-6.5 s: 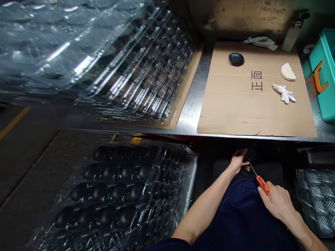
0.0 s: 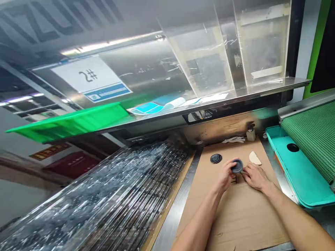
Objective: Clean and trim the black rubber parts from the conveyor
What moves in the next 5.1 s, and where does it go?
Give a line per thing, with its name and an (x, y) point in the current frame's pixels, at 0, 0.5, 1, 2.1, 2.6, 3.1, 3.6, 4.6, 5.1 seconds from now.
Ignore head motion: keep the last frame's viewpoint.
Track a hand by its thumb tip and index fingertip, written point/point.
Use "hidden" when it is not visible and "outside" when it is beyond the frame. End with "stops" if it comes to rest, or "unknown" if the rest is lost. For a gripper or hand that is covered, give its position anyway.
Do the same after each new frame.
round black rubber part: (237, 166) (230, 171) (231, 169) (230, 169) (230, 174) (230, 171) (230, 176) (223, 169) (225, 172)
small white cloth glove: hidden hidden hidden (233, 173) (237, 171) (234, 176) (238, 176) (244, 176) hidden
left hand: (237, 162)/(238, 158) (226, 165)/(230, 165) (229, 164)/(235, 163) (227, 161)/(231, 163) (228, 166)/(232, 165) (226, 165)/(231, 165) (229, 166)/(232, 167) (214, 165)/(229, 163) (217, 162)/(228, 162)
right hand: (244, 174)/(242, 172) (232, 169)/(231, 165) (228, 175)/(227, 171) (229, 173)/(231, 169) (232, 170)/(233, 169) (231, 175)/(231, 174) (232, 172)/(232, 173) (242, 164)/(243, 166) (238, 166)/(240, 170)

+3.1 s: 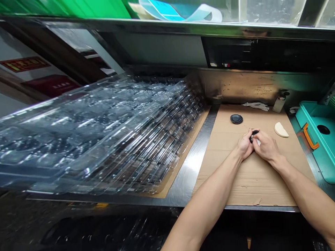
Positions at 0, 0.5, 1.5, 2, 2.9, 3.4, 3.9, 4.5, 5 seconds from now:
round black rubber part: (254, 135) (253, 140) (246, 132) (250, 135) (258, 144) (267, 149) (254, 141) (256, 145) (258, 146)
small white cloth glove: (258, 142) (260, 142) (264, 144) hidden hidden (282, 152) hidden hidden hidden
left hand: (251, 129)/(258, 130) (253, 131)/(258, 132) (237, 125)/(254, 128) (245, 122)/(254, 126) (256, 126)/(262, 146) (269, 133)/(271, 153) (253, 130)/(261, 139) (257, 128)/(261, 143) (260, 130)/(261, 145)
right hand: (255, 139)/(254, 139) (256, 137)/(255, 138) (266, 133)/(265, 135) (266, 133)/(265, 137) (262, 140)/(260, 145) (268, 135)/(271, 141) (262, 136)/(260, 139) (261, 140)/(259, 143) (261, 140)/(259, 141)

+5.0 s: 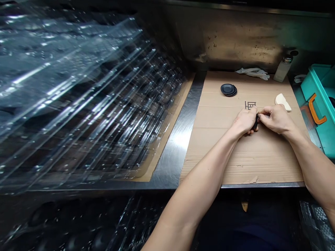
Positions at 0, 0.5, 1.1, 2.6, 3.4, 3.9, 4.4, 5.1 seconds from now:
round black rubber part: (256, 122) (255, 123) (246, 112) (250, 109) (252, 105) (249, 112) (254, 110) (245, 107)
cream half-round sponge: (283, 102) (283, 102) (283, 102) (247, 112) (253, 110) (262, 104) (249, 111) (271, 105)
small white cloth glove: hidden (280, 131) (280, 128) (291, 134) (291, 134) (291, 134) (291, 134) hidden
left hand: (259, 103)/(260, 122) (254, 107)/(258, 122) (243, 104)/(255, 111) (244, 103)/(253, 102) (247, 103)/(254, 102) (245, 104)/(252, 102) (246, 103)/(256, 103) (237, 98)/(250, 99)
right hand: (261, 116)/(257, 117) (261, 117)/(262, 121) (260, 111)/(263, 113) (251, 117)/(245, 109) (253, 111)/(252, 104) (259, 109)/(259, 108) (252, 111)/(255, 101) (275, 101)/(282, 95)

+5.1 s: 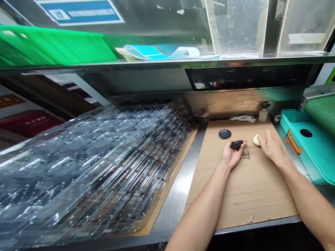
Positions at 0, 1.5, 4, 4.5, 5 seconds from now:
small white cloth glove: hidden (254, 166) (249, 162) (255, 159) (255, 159)
left hand: (230, 138)/(240, 137) (245, 144)/(233, 133) (231, 139)/(229, 134) unknown
right hand: (260, 137)/(265, 130) (247, 152)/(246, 154) (241, 155)/(242, 155) outside outside

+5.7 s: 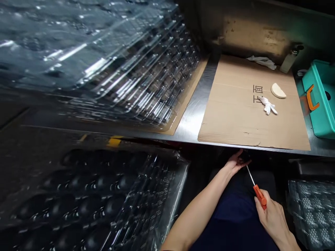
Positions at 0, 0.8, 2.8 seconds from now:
round black rubber part: (244, 158) (244, 159) outside
left hand: (242, 150)/(244, 152) (239, 151)/(245, 154) outside
right hand: (258, 199)/(256, 192) (256, 199)/(255, 196) (214, 129)/(212, 132)

